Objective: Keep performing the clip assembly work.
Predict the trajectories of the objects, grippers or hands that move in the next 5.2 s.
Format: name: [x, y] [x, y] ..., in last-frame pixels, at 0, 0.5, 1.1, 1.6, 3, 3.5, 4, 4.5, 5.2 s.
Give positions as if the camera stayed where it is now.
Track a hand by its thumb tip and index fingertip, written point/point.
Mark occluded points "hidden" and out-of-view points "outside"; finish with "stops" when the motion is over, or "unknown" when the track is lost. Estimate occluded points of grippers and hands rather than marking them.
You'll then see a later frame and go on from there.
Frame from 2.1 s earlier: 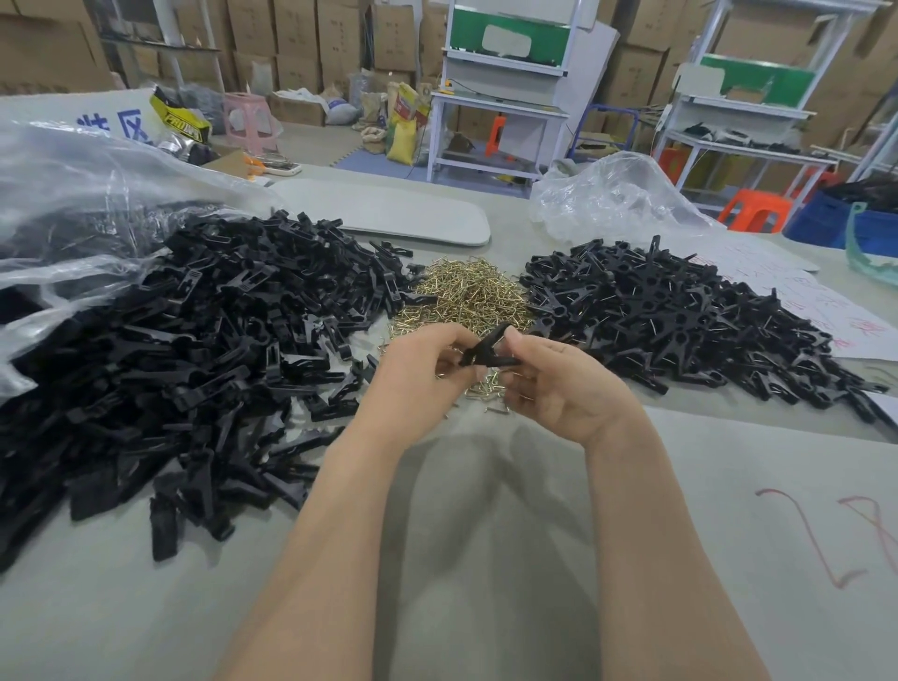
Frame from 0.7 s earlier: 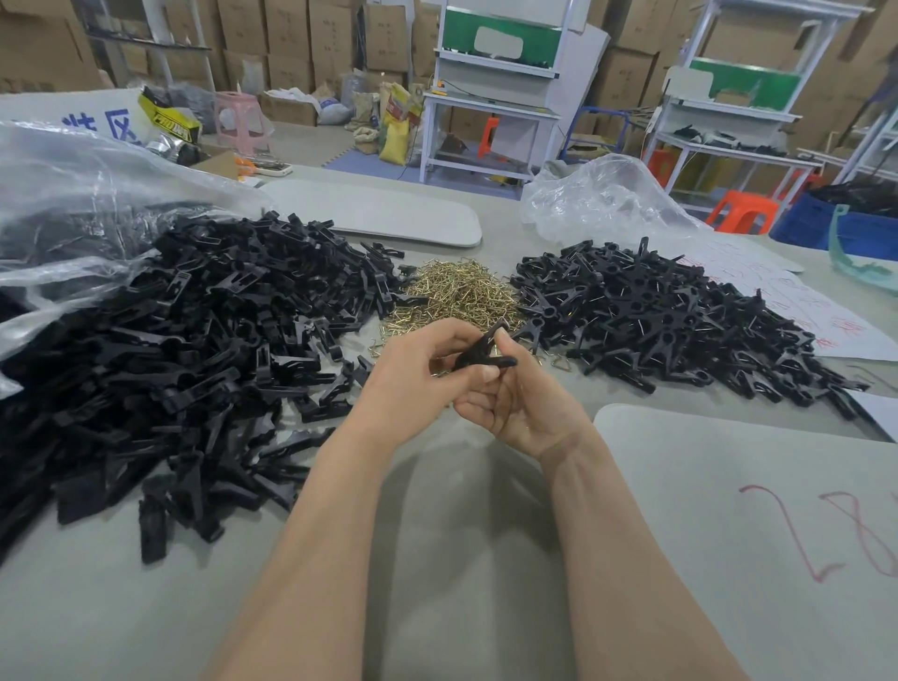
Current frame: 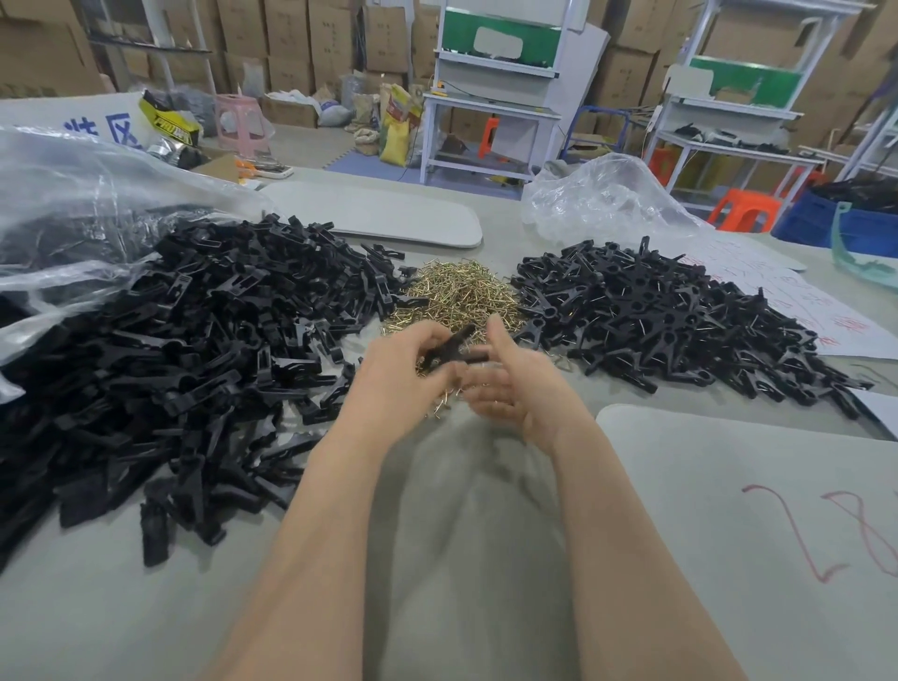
black plastic clip half: hidden [413, 373] [475, 357] [469, 324] [452, 314] [450, 324] [455, 327] [447, 319] [436, 307]
left hand: [464, 365]/[467, 344] [415, 385]/[397, 357] [378, 386]/[362, 366] [414, 326]/[421, 315] [445, 324]/[453, 321] [437, 329]/[443, 307] [447, 323]/[450, 309] [350, 295]/[357, 299] [431, 323]/[429, 319]
right hand: [477, 319]/[456, 354] [468, 346]/[464, 326] [461, 350]/[462, 335] [465, 328]/[460, 304] [456, 325]/[433, 319] [462, 328]/[455, 320] [467, 327]/[449, 319] [415, 399]/[425, 374] [478, 324]/[473, 323]

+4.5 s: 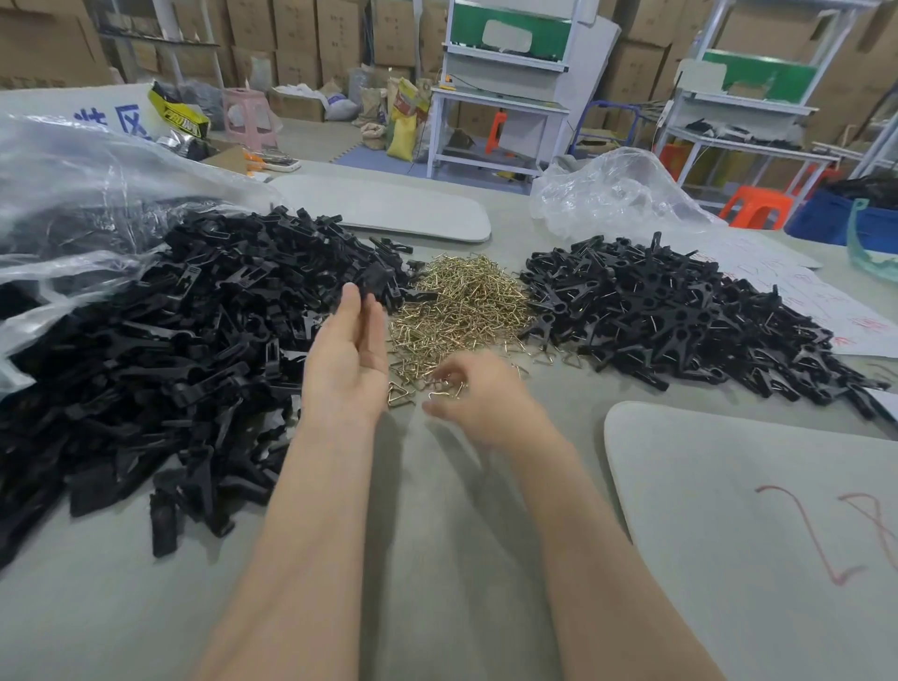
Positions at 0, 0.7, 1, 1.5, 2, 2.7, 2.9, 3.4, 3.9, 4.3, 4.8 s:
black plastic clip half: [457, 313] [446, 301] [485, 335] [476, 360] [471, 353] [471, 354] [475, 354] [499, 355] [500, 359] [497, 361] [502, 327]
black plastic clip half: [448, 302] [440, 299] [475, 335] [468, 348] [464, 340] [462, 342] [469, 340] [496, 341] [500, 348] [508, 348] [499, 325]
brass wire spring: hidden [484, 333] [507, 329] [510, 352] [488, 336] [483, 340] [488, 340] [510, 340] hidden hidden hidden
left hand: [359, 288]/[366, 292] [440, 317]/[439, 313] [485, 346]/[470, 329] [477, 368]/[465, 353] [464, 360]/[455, 343] [464, 360]/[454, 345] [472, 363]/[461, 346] [499, 369]/[502, 341] [504, 370]/[510, 331] [506, 376]/[515, 335] [483, 362]/[473, 312]
right hand: [423, 393]/[433, 369] [488, 319]/[483, 317] [513, 309]/[509, 306] [505, 318]/[508, 325] [488, 319]/[489, 328] [486, 326]/[487, 342] [491, 324]/[494, 337] [508, 334]/[490, 348] [516, 347]/[477, 351] [501, 343]/[478, 356] [515, 320]/[514, 304]

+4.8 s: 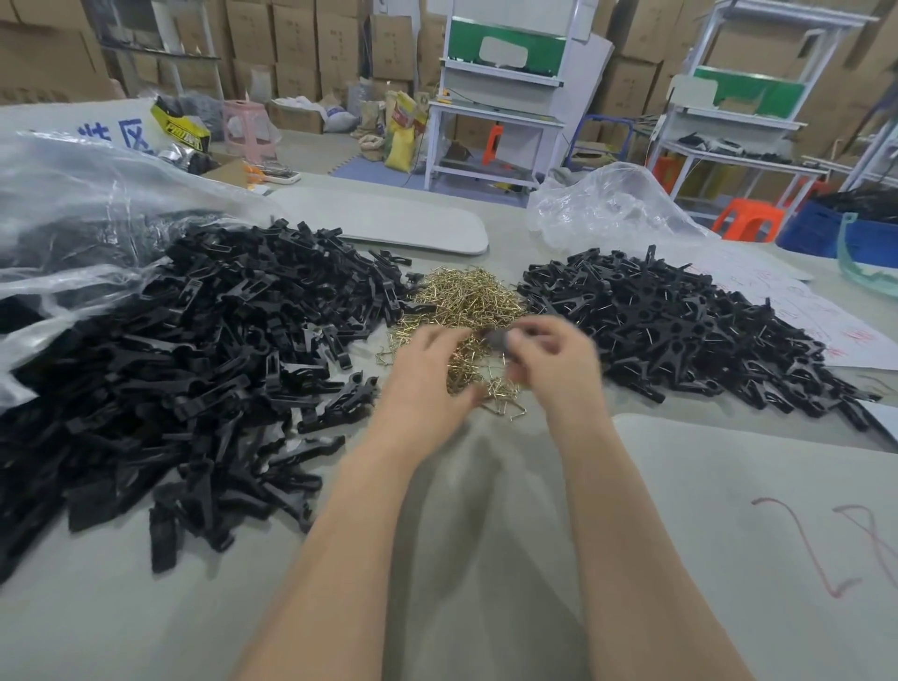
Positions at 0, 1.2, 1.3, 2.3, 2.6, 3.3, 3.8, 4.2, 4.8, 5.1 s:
black plastic clip: hidden [446, 334] [446, 336] [465, 343] [471, 344] [459, 348] [459, 345] [472, 346] [398, 316] [416, 337]
left hand: [481, 375]/[471, 325] [444, 341]/[447, 339] [450, 348]/[454, 342] [454, 347]/[457, 338] [461, 349]/[466, 337] [456, 347]/[462, 343] [457, 347]/[466, 335] [470, 339]/[470, 324] [402, 320]/[407, 320] [417, 324]/[417, 325]
right hand: [512, 333]/[511, 317] [448, 351]/[433, 316] [455, 346]/[452, 310] [481, 344]/[471, 322] [484, 347]/[470, 328] [467, 345]/[461, 329] [470, 343]/[463, 331] [477, 340]/[466, 334] [442, 381]/[443, 370] [472, 359]/[469, 350]

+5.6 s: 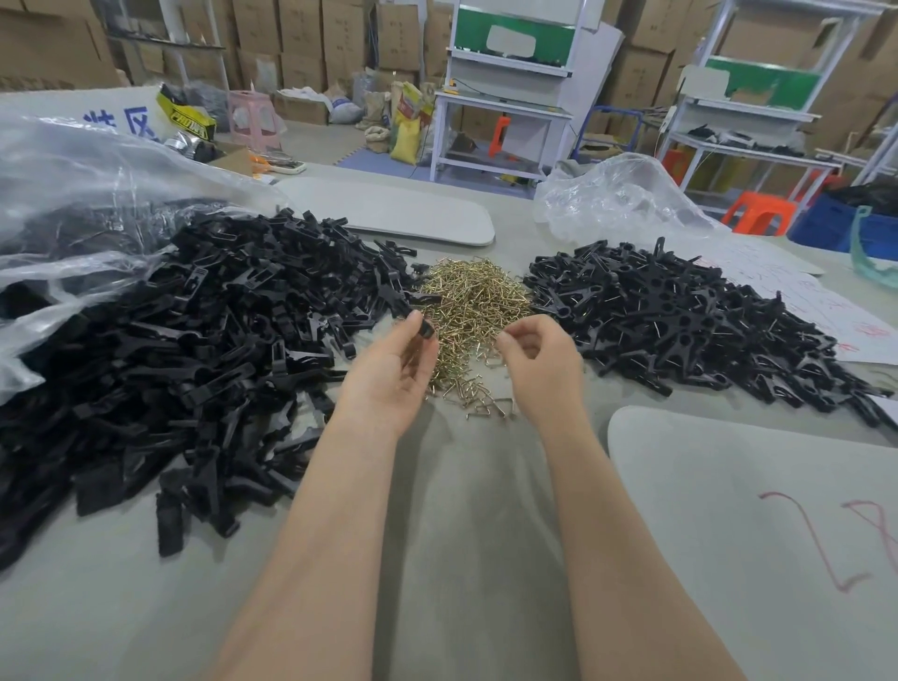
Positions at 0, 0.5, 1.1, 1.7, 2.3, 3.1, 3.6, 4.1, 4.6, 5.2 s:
black plastic clip: [424, 329] [460, 344] [471, 343] [504, 355] [493, 346] hidden hidden hidden hidden hidden
brass wire spring: [497, 341] [505, 333] [489, 339] [515, 346] [506, 339] hidden hidden hidden hidden hidden
black plastic clip half: hidden hidden hidden hidden hidden hidden [385, 357] [489, 371] [493, 323] [463, 318]
left hand: [424, 315]/[424, 321] [452, 350]/[449, 330] [460, 353]/[461, 328] [504, 373]/[501, 357] [496, 364]/[504, 341] [296, 277]/[289, 251] [303, 279]/[297, 251] [441, 351]/[444, 344] [450, 346]/[455, 338] [462, 333]/[455, 323]
right hand: [500, 333]/[502, 333] [512, 322]/[511, 316] [486, 332]/[488, 342] [506, 330]/[464, 372] [511, 319]/[469, 360] [337, 386]/[332, 344] [357, 359]/[348, 367] [479, 338]/[475, 331] [522, 316]/[524, 316] [474, 328]/[475, 320]

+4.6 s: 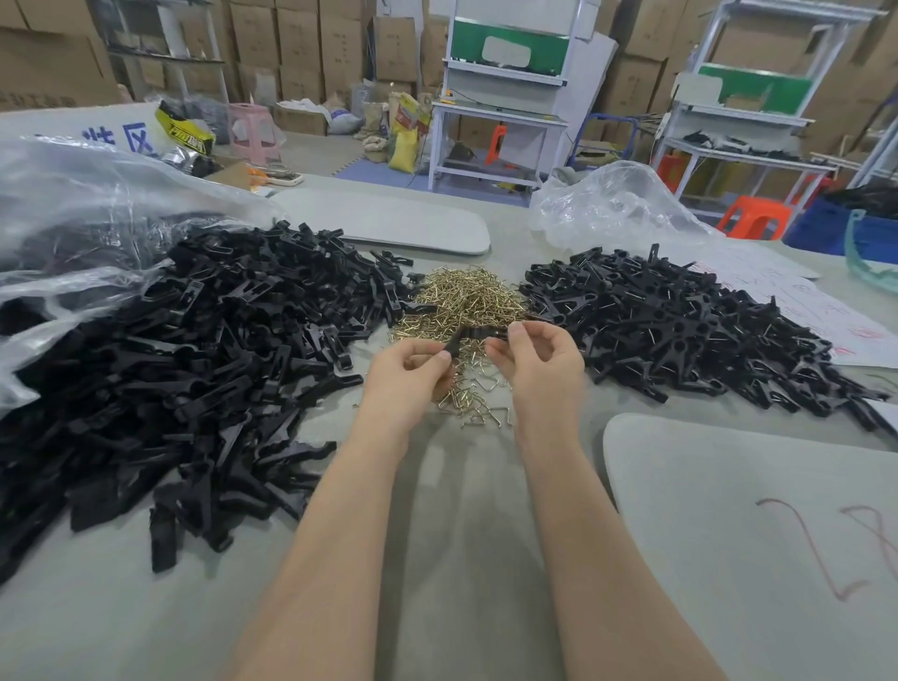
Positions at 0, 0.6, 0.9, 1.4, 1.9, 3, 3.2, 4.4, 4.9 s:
black plastic clip half: [487, 333] [456, 328] [463, 327] [463, 333] [465, 337] [462, 340] [463, 340] [471, 348] [471, 347]
left hand: [445, 356]/[449, 348] [455, 343]/[449, 333] [453, 334]/[460, 337] [461, 336]/[474, 346] [459, 334]/[482, 337] [447, 334]/[469, 342] [450, 334]/[470, 338] [336, 391]/[343, 361] [342, 390]/[342, 362]
right hand: [515, 325]/[517, 325] [467, 338]/[468, 331] [478, 331]/[484, 323] [473, 334]/[464, 317] [478, 333]/[467, 319] [472, 334]/[463, 319] [475, 334]/[464, 320] [472, 354]/[474, 346] [472, 352]/[472, 346]

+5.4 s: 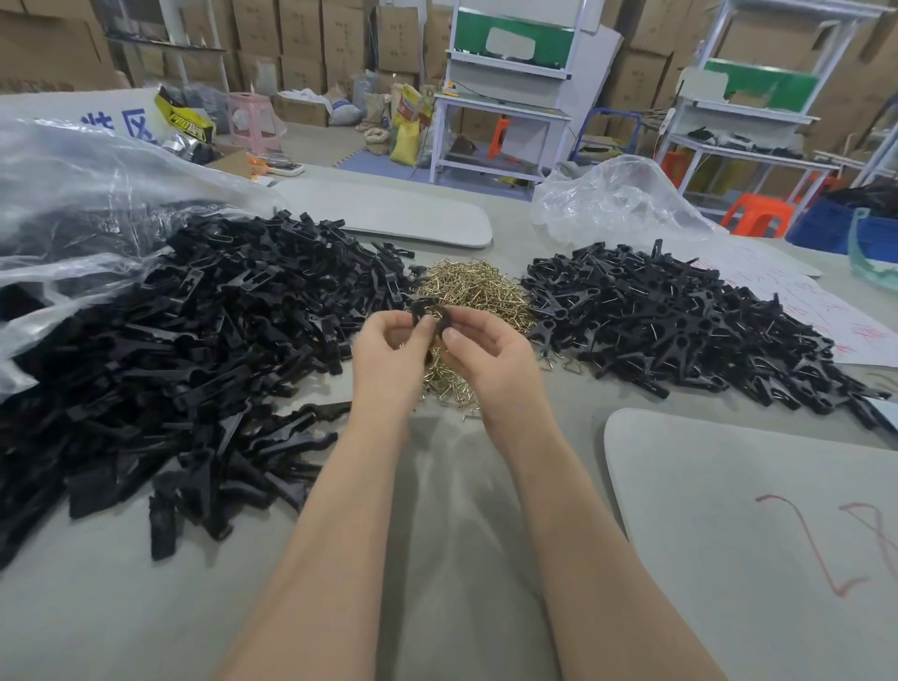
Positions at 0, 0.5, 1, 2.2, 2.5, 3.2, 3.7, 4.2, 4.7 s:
black plastic clip half: [442, 322] [459, 319] [463, 322] [472, 316] [473, 318] [471, 323] [468, 329] [449, 336] hidden
black plastic clip half: [424, 309] [443, 318] [443, 316] [453, 316] [457, 318] [457, 320] [457, 329] hidden hidden
left hand: [426, 316]/[417, 319] [441, 332]/[444, 317] [448, 331]/[441, 298] [458, 335]/[458, 318] [459, 338]/[467, 325] [462, 334]/[464, 328] [457, 331]/[466, 330] [370, 289]/[367, 278] [331, 289]/[334, 284]
right hand: [443, 335]/[441, 310] [459, 333]/[461, 317] [465, 333]/[467, 316] [473, 331]/[475, 308] [479, 329]/[473, 309] [480, 327]/[472, 312] [476, 325]/[471, 312] [451, 336]/[463, 338] [374, 382]/[398, 371]

